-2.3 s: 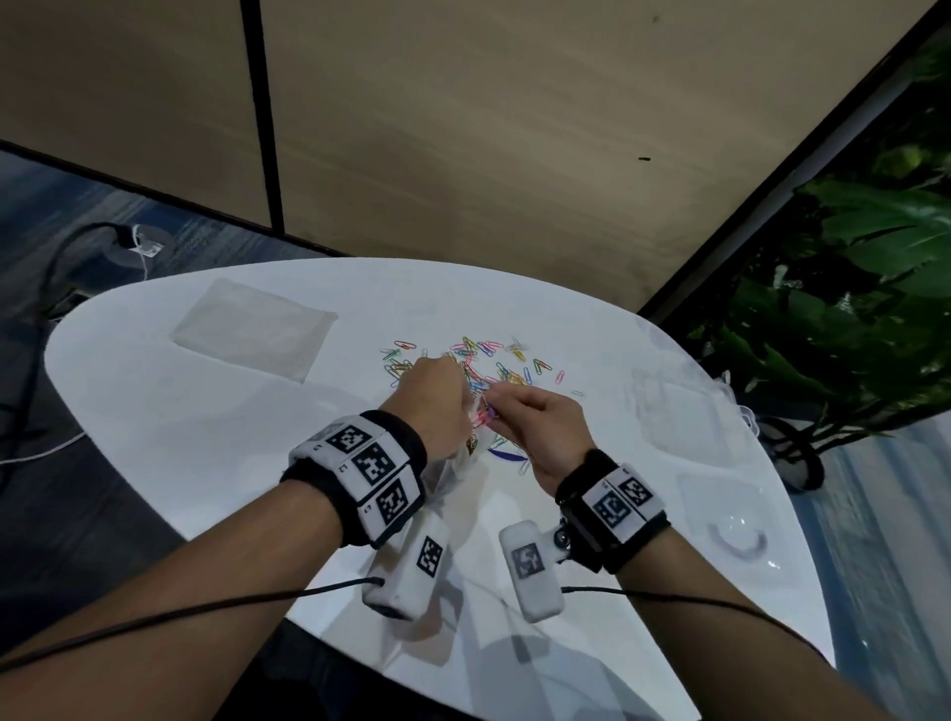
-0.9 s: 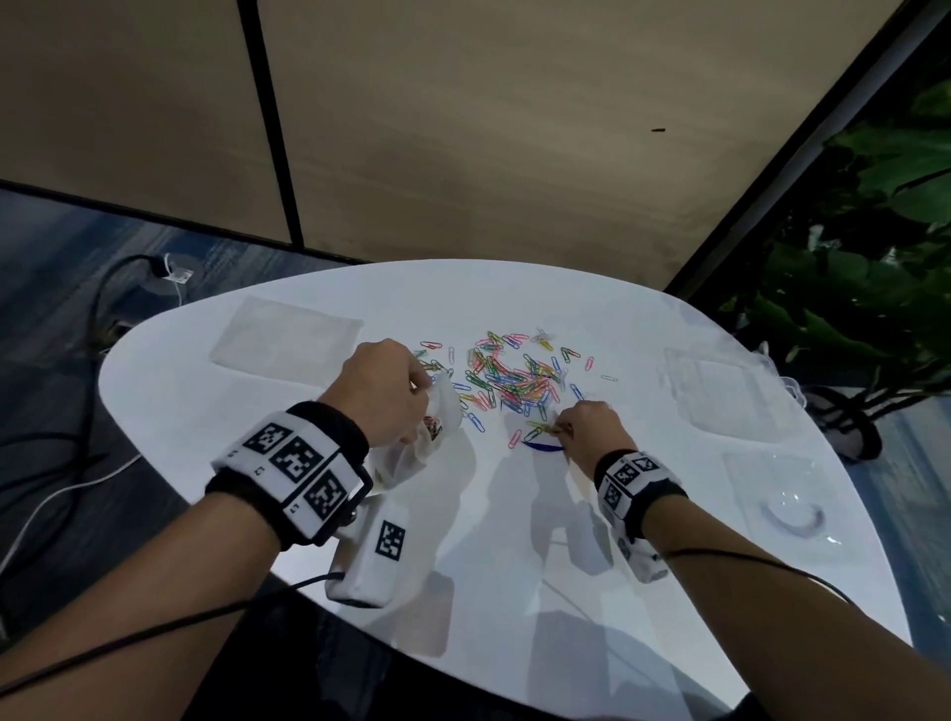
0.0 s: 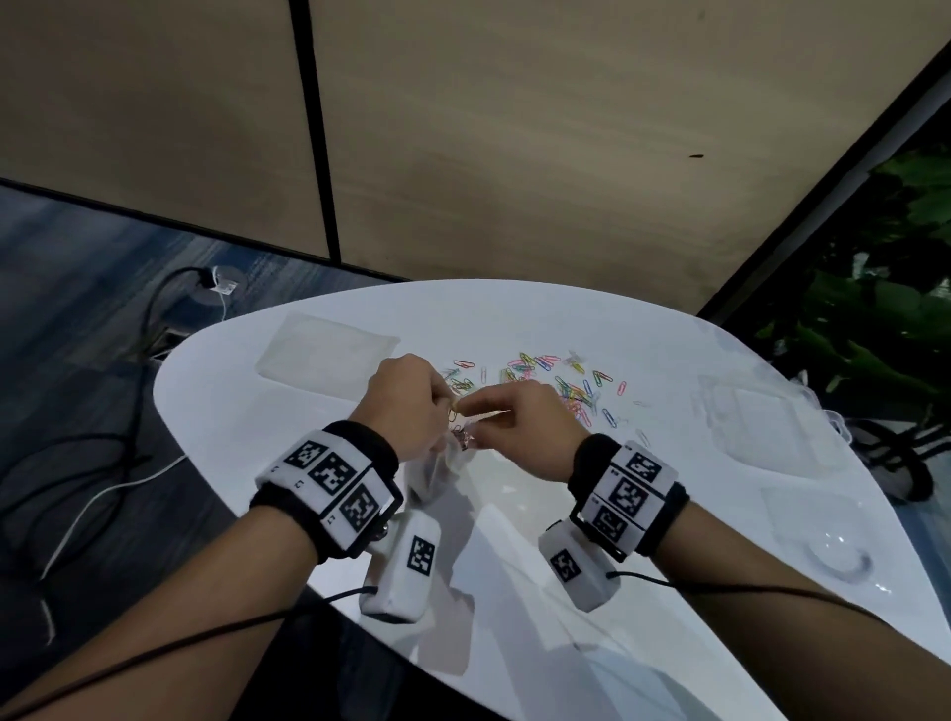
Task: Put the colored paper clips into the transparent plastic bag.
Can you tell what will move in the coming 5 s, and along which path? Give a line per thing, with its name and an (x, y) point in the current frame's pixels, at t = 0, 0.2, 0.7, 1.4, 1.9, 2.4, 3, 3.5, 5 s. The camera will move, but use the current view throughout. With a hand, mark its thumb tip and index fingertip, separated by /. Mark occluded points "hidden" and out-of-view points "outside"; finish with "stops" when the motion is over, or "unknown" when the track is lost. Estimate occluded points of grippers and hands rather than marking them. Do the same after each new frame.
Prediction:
colored paper clips: (557, 381) (557, 381) (557, 381) (557, 381) (557, 381) (557, 381) (549, 391) (551, 413) (535, 404)
transparent plastic zip bag: (438, 461) (425, 430) (409, 427) (435, 432) (416, 448) (407, 429) (423, 433) (471, 428) (457, 414)
left hand: (437, 400)/(452, 414) (392, 385)/(406, 397) (380, 379)/(396, 389) (420, 393)/(434, 402) (409, 389)/(428, 403) (374, 388)/(388, 397) (398, 396)/(420, 394) (445, 393)/(467, 395) (443, 371)/(464, 378)
right hand: (471, 428)/(457, 411) (504, 353)/(480, 355) (466, 412)/(455, 395) (511, 364)/(508, 356) (438, 397)/(430, 409) (459, 435)/(446, 414) (556, 425)/(547, 431) (567, 381)/(562, 374) (547, 371)/(551, 348)

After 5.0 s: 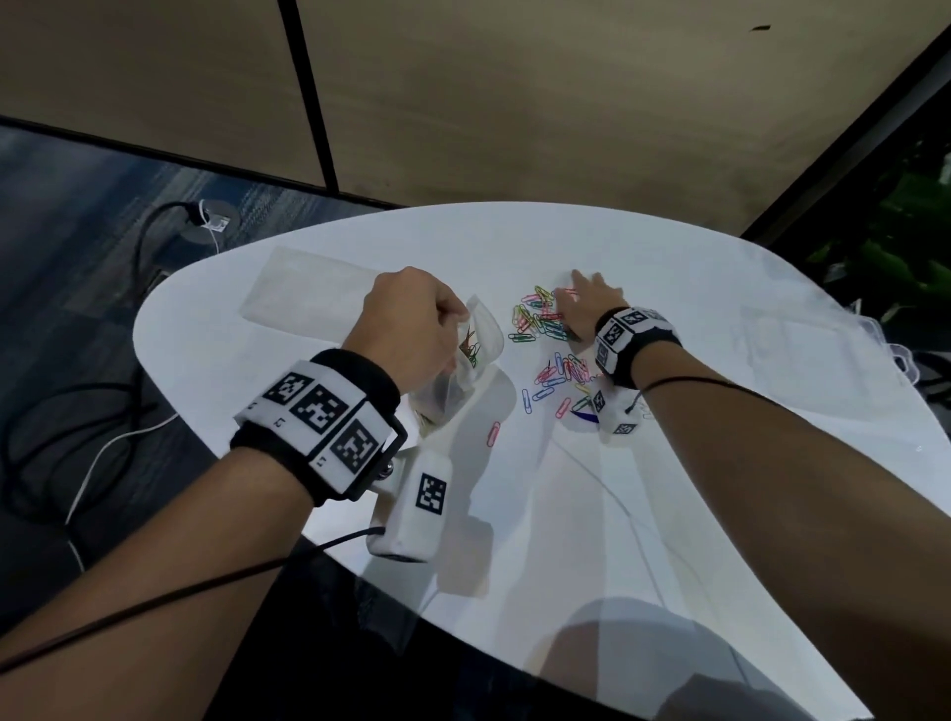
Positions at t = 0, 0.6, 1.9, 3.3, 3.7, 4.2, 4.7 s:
colored paper clips: (553, 345) (566, 354) (550, 395) (583, 350) (583, 348) (582, 369) (586, 402)
transparent plastic zip bag: (461, 361) (464, 363) (444, 360) (454, 360) (463, 363) (465, 366) (502, 373)
left hand: (442, 312)/(468, 319) (446, 317)/(467, 325) (419, 311)/(439, 313) (430, 315)/(450, 317) (436, 317)/(456, 320) (443, 321)/(467, 325) (486, 342)/(506, 337)
right hand: (566, 308)/(571, 282) (574, 305)/(576, 302) (515, 342)/(505, 306) (514, 394)/(493, 383) (567, 409)/(547, 374) (600, 376)/(599, 374) (532, 348)/(533, 342)

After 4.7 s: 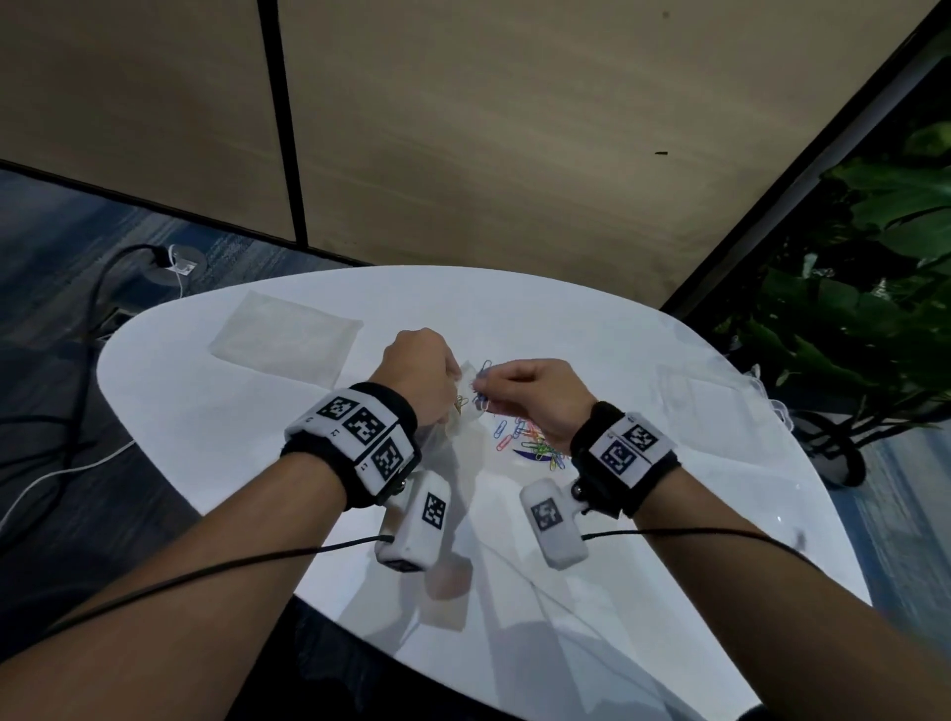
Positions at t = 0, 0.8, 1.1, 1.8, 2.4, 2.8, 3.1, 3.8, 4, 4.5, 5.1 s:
colored paper clips: (523, 434) (523, 416) (504, 441) (509, 422) (509, 422) (508, 426) (524, 433) (532, 438) (532, 445) (539, 436) (540, 444)
transparent plastic zip bag: (453, 409) (422, 403) (423, 403) (428, 404) (414, 400) (412, 401) (421, 404) (471, 428) (471, 427) (449, 411) (434, 411)
left hand: (441, 381)/(457, 378) (397, 359)/(417, 364) (398, 357)/(418, 364) (408, 365)/(425, 370) (385, 360)/(405, 366) (381, 374)/(400, 367) (394, 379)/(413, 371) (465, 382)/(482, 383) (470, 383)/(484, 382) (417, 372)/(438, 371) (406, 362)/(427, 367)
right hand: (479, 387)/(480, 383) (531, 395)/(548, 372) (494, 411)/(487, 394) (461, 341)/(458, 331) (469, 363)/(460, 354) (519, 435)/(513, 400) (543, 423)/(538, 431) (503, 394)/(497, 394) (492, 403)/(485, 391) (581, 401)/(594, 393) (517, 440)/(492, 415)

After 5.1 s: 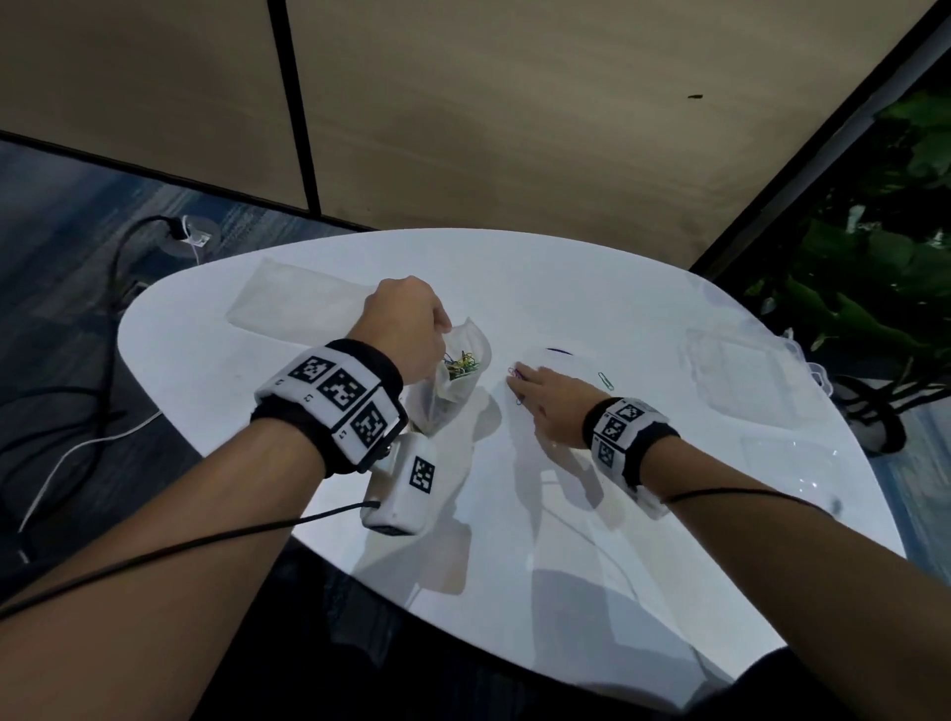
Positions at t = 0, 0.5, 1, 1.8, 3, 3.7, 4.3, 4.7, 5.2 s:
colored paper clips: (563, 410) (565, 417) (551, 423) (551, 423) (551, 423) (565, 426) (548, 427) stops
transparent plastic zip bag: (455, 375) (466, 376) (479, 391) (475, 373) (470, 375) (471, 371) (477, 375) stops
left hand: (425, 324)/(447, 330) (441, 330)/(460, 336) (479, 338)/(491, 336) (447, 330)/(467, 332) (453, 331)/(467, 331) (446, 335)/(464, 338) (452, 343)/(470, 345) (451, 341)/(469, 344) (465, 339)/(478, 340)
right hand: (540, 406)/(513, 381) (583, 386)/(580, 388) (496, 365)/(492, 359) (517, 401)/(503, 372) (486, 322)/(483, 328) (596, 415)/(588, 386) (580, 427)/(574, 432) (574, 383)/(576, 384) (497, 361)/(490, 352)

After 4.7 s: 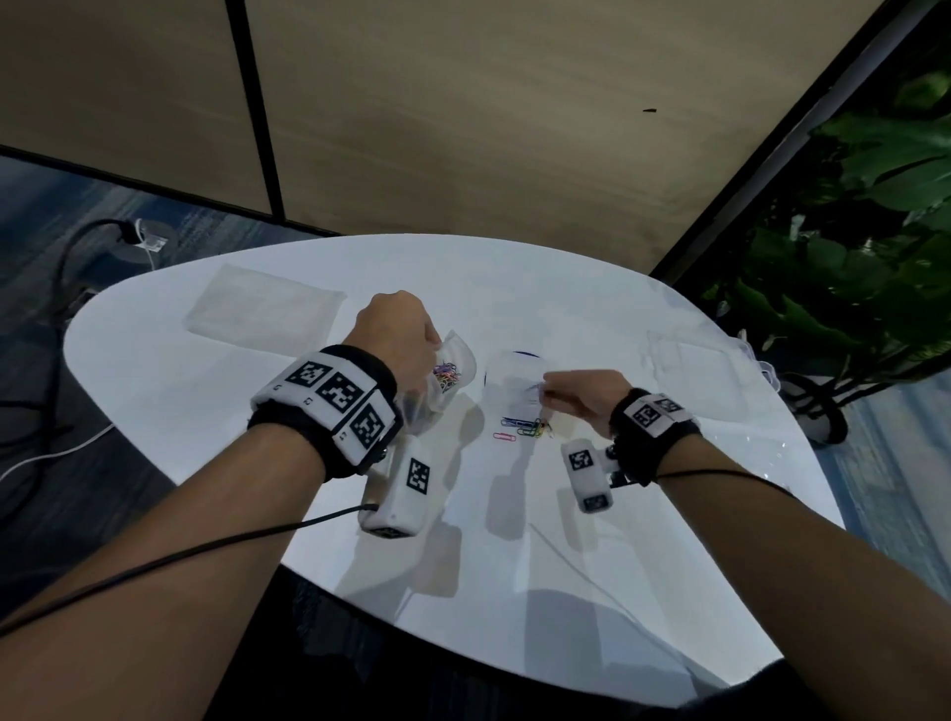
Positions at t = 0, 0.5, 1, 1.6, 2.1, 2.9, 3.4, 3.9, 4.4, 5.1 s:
colored paper clips: (523, 428) (523, 428) (506, 427) (436, 374) (444, 377) (457, 380) (462, 384) (468, 387) (470, 388) (460, 372)
transparent plastic zip bag: (444, 381) (442, 386) (422, 377) (432, 381) (442, 381) (455, 382) (462, 386) (465, 390) (468, 391) (454, 382)
left hand: (418, 345)/(437, 348) (433, 343)/(446, 344) (393, 339)/(413, 340) (407, 343)/(427, 343) (418, 347)/(435, 346) (428, 348)/(447, 352) (437, 352)/(454, 353) (441, 353)/(460, 357) (445, 353)/(464, 357) (433, 345)/(449, 348)
right hand: (542, 385)/(543, 386) (465, 364)/(457, 356) (502, 394)/(509, 373) (555, 468)/(528, 425) (547, 432)/(543, 434) (552, 378)/(536, 368) (591, 423)/(582, 426) (569, 451)/(561, 454) (560, 447)/(557, 444) (462, 391)/(484, 373)

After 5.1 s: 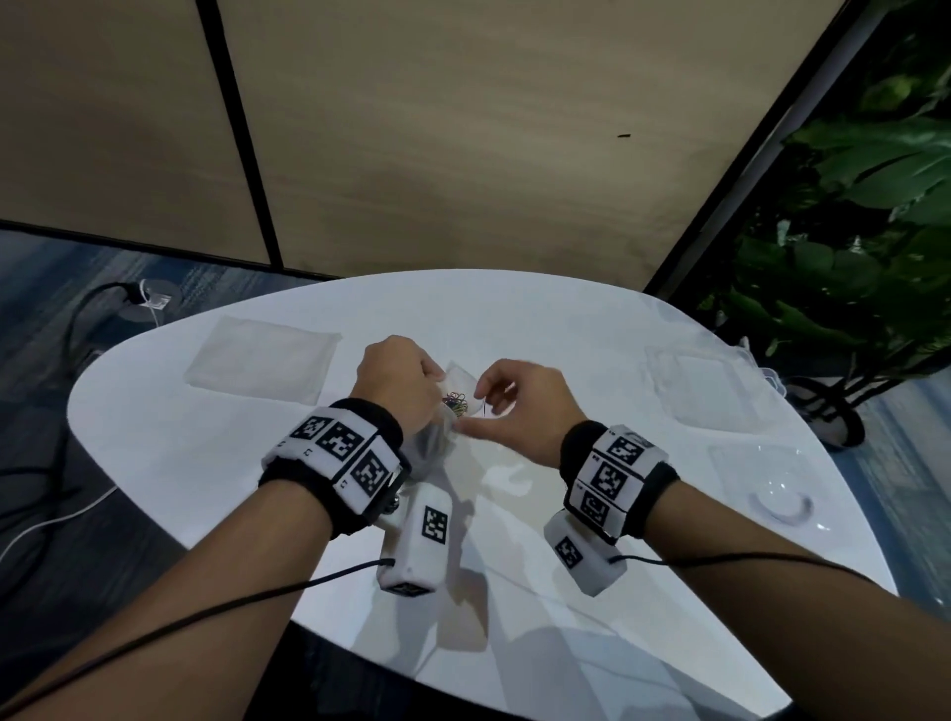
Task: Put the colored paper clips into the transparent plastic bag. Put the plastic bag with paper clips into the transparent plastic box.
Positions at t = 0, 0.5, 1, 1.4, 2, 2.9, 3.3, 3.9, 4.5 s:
colored paper clips: (455, 404) (458, 433) (462, 463) (476, 440) (495, 417) (495, 417) hidden hidden hidden
transparent plastic zip bag: (449, 415) (440, 415) (464, 466) (474, 438) (506, 402) stops
empty translucent plastic bag: (263, 358) (263, 358) (263, 358) (263, 358) (295, 344) (591, 449) (597, 469) (584, 468) hidden
transparent plastic box: (710, 389) (710, 389) (710, 389) (710, 389) (710, 384) (558, 469) stops
transparent box lid with handle: (773, 494) (773, 494) (773, 494) (773, 494) (773, 494) (769, 490) (768, 489) (745, 460) (598, 421)
left hand: (426, 379)/(443, 381) (444, 376)/(456, 329) (496, 413)/(490, 426) (442, 381)/(435, 387) (323, 388)/(337, 371) (595, 457)/(613, 460) (598, 459)/(615, 440) (568, 428)/(587, 403) (542, 393)/(529, 416)
right hand: (457, 423)/(479, 403) (463, 412)/(466, 405) (486, 431)/(487, 438) (525, 396)/(531, 403) (674, 429)/(680, 403) (749, 449)/(731, 451) (745, 505)/(820, 483) (770, 462)/(818, 443) (652, 445)/(647, 422)

